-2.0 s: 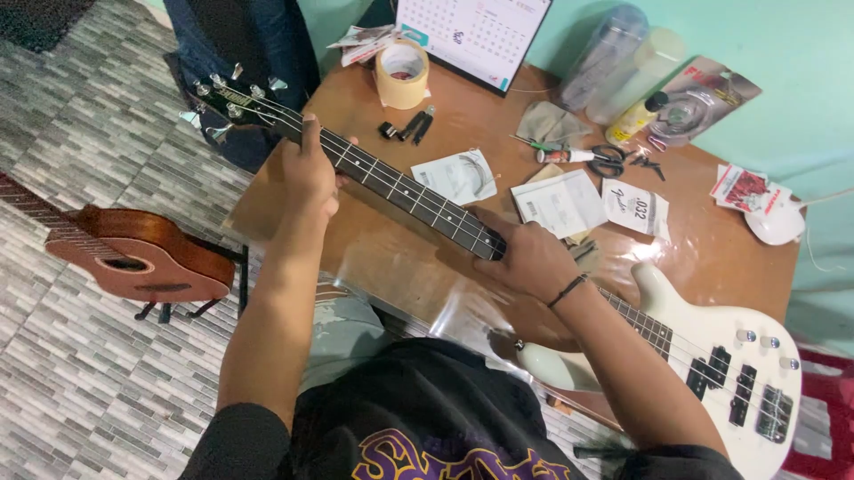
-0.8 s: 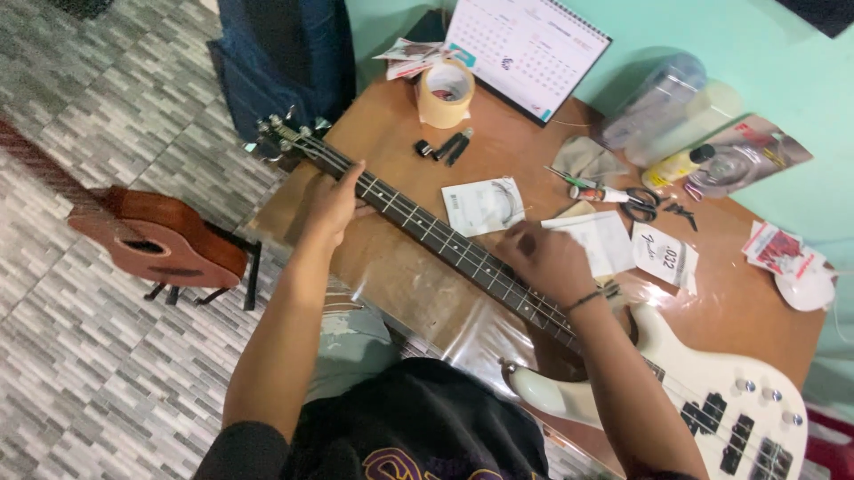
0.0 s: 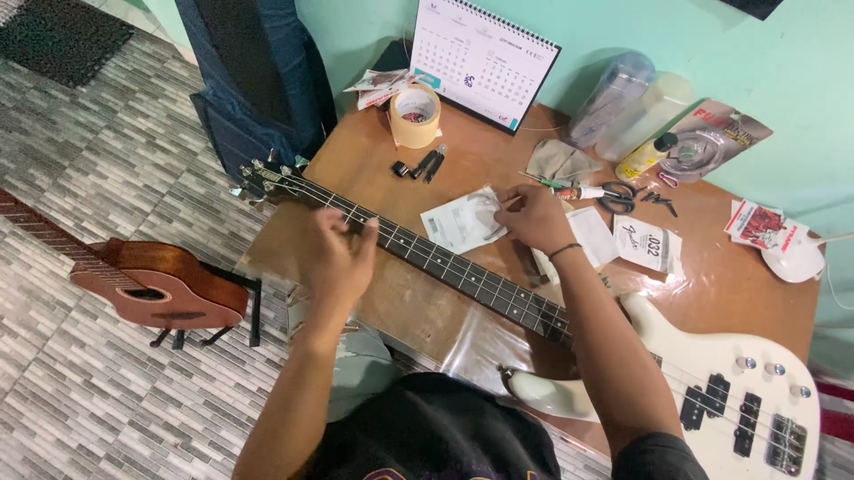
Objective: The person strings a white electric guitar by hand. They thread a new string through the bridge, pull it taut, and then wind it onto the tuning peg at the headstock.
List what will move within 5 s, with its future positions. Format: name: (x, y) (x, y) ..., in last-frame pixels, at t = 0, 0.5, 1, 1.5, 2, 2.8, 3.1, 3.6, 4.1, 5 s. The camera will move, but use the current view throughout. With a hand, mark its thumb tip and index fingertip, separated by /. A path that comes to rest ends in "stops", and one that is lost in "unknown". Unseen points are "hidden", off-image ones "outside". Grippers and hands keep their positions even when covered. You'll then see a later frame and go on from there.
coiled metal bass string: (486, 215) (584, 183) (541, 237) (488, 267) (470, 281) (472, 260) (464, 260) (479, 245) (470, 269) (447, 202)
white string envelope: (463, 221) (470, 191) (500, 238) stops
left hand: (377, 225)/(339, 213) (436, 183)/(432, 184) (517, 198)/(527, 207) (461, 205)/(467, 228) (494, 275)/(474, 249) (490, 257)/(481, 229) (472, 242)/(468, 218) (458, 227)/(461, 212) (459, 224)/(464, 252) (434, 206)/(434, 202)
right hand: (500, 218)/(501, 203) (594, 201)/(599, 183) (566, 243)/(569, 212) (504, 269)/(501, 262) (488, 288)/(488, 282) (510, 249)/(504, 259) (499, 252)/(495, 262) (577, 217)/(565, 225) (486, 270)/(489, 264) (537, 240)/(542, 229)

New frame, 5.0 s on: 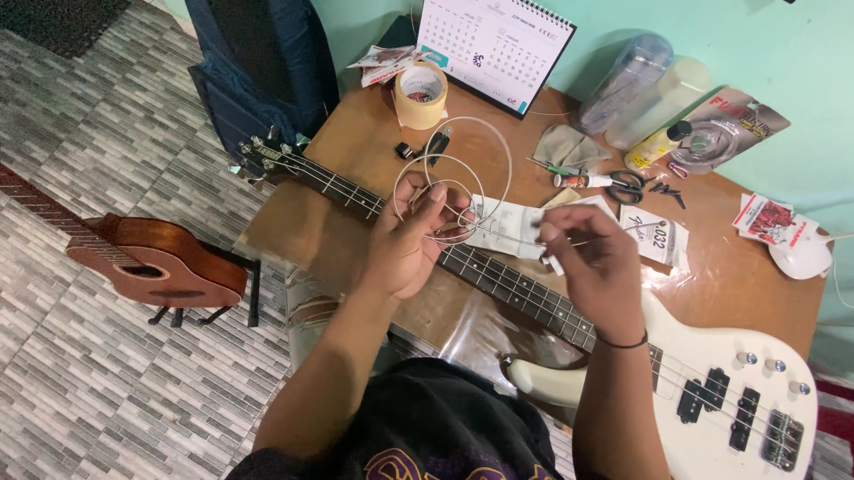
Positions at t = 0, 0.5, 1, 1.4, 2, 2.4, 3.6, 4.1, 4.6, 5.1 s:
coiled metal bass string: (455, 187) (460, 175) (451, 173) (453, 169) (478, 259) (467, 219) (408, 208) (434, 180) (427, 173) (426, 199)
left hand: (441, 190)/(440, 186) (450, 190)/(441, 193) (429, 183)/(432, 191) (424, 184)/(428, 191) (470, 240)/(474, 261) (453, 225)/(458, 228) (329, 157)/(352, 161) (405, 176)/(421, 144) (387, 161)/(420, 155) (370, 163)/(399, 174)
right hand: (545, 229)/(551, 217) (520, 232)/(514, 221) (538, 226)/(557, 213) (525, 240)/(535, 230) (527, 187)/(536, 157) (517, 166)/(513, 193) (666, 167)/(641, 170) (519, 222)/(544, 231) (497, 220)/(513, 225) (482, 220)/(498, 216)

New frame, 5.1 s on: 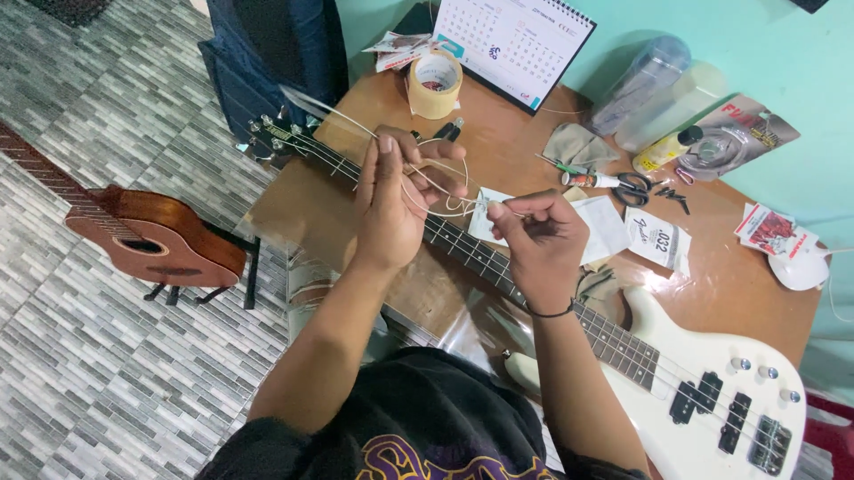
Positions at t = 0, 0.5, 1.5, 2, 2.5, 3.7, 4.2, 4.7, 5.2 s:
coiled metal bass string: (438, 184) (451, 192) (414, 192) (468, 226) (480, 214) (483, 156) (510, 138) outside outside
left hand: (385, 143)/(414, 157) (450, 165)/(463, 121) (394, 152)/(401, 108) (427, 166)/(435, 99) (458, 197)/(431, 116) (413, 179)/(413, 145) (385, 165)/(387, 137) (740, 298)/(778, 323) outside
right hand: (492, 209)/(508, 207) (477, 212)/(495, 207) (624, 165)/(635, 181) (483, 232)/(477, 251) (485, 223)/(486, 237) (510, 176)/(499, 164) (584, 186)/(608, 146) outside outside

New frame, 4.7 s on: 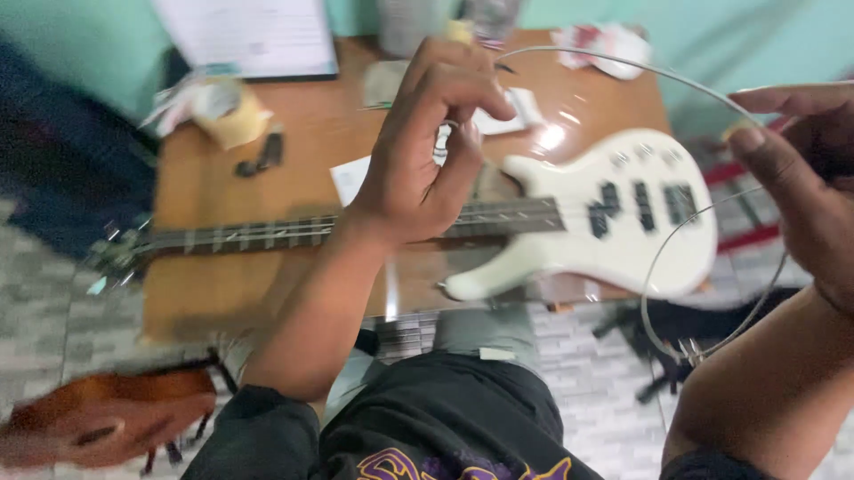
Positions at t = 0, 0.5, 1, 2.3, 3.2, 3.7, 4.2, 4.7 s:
coiled metal bass string: (674, 83) (772, 163) (771, 197) (741, 217) (734, 217) (730, 209) (735, 210) (725, 206)
left hand: (470, 113)/(503, 113) (695, 126)/(740, 60) (757, 190)/(767, 184) (744, 209)/(748, 203) (742, 206)/(738, 203) (726, 219)/(724, 186) (726, 214)/(733, 186) (718, 220)/(725, 205)
right hand: (735, 128)/(748, 102) (797, 235)/(803, 233) (741, 226)/(750, 214) (749, 218)/(742, 227) (740, 213)/(731, 219) (744, 208)/(758, 207) (735, 219)/(733, 220) (737, 217)/(730, 220)

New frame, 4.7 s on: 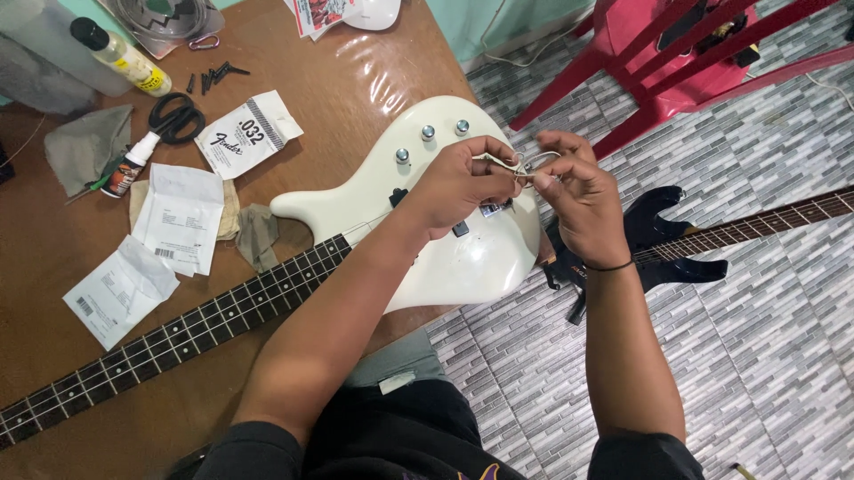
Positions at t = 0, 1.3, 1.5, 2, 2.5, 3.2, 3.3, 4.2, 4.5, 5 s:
coiled metal bass string: (522, 168) (540, 165) (540, 161) (556, 173) (536, 182) (518, 169) (521, 171) (519, 173) stops
left hand: (516, 191)/(522, 165) (541, 175)/(560, 142) (525, 162)/(531, 112) (540, 167)/(558, 154) (518, 173)/(535, 173) (489, 203)/(484, 196) (492, 206)/(490, 196) (499, 207)/(495, 192) (499, 205)/(493, 190) (499, 216)/(492, 196)
right hand: (538, 176)/(535, 179) (536, 170)/(540, 177) (532, 178)/(534, 171) (547, 191)/(554, 179) (536, 202)/(535, 190) (523, 200)/(519, 188) (520, 199)/(517, 188) (519, 197)/(519, 192) (515, 195)/(514, 193) (513, 191)/(524, 166)

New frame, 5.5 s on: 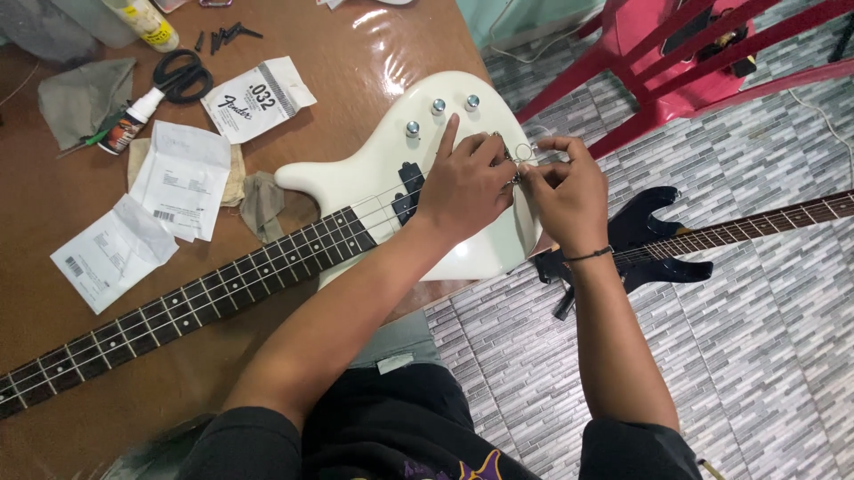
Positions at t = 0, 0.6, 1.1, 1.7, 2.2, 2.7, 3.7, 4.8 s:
coiled metal bass string: (526, 152) (523, 159) (527, 157) (527, 149) (531, 153) (541, 168) (535, 153) (535, 145)
left hand: (506, 184)/(506, 174) (506, 183)/(505, 176) (525, 174)/(517, 174) (523, 169)/(512, 166) (517, 169)/(511, 164) stops
right hand: (523, 168)/(538, 148) (531, 172)/(526, 165) (530, 170)/(533, 164) (524, 162)/(521, 162) (527, 164)/(509, 142) (533, 189)/(534, 171) (536, 150)/(533, 143) (541, 165)/(515, 115)

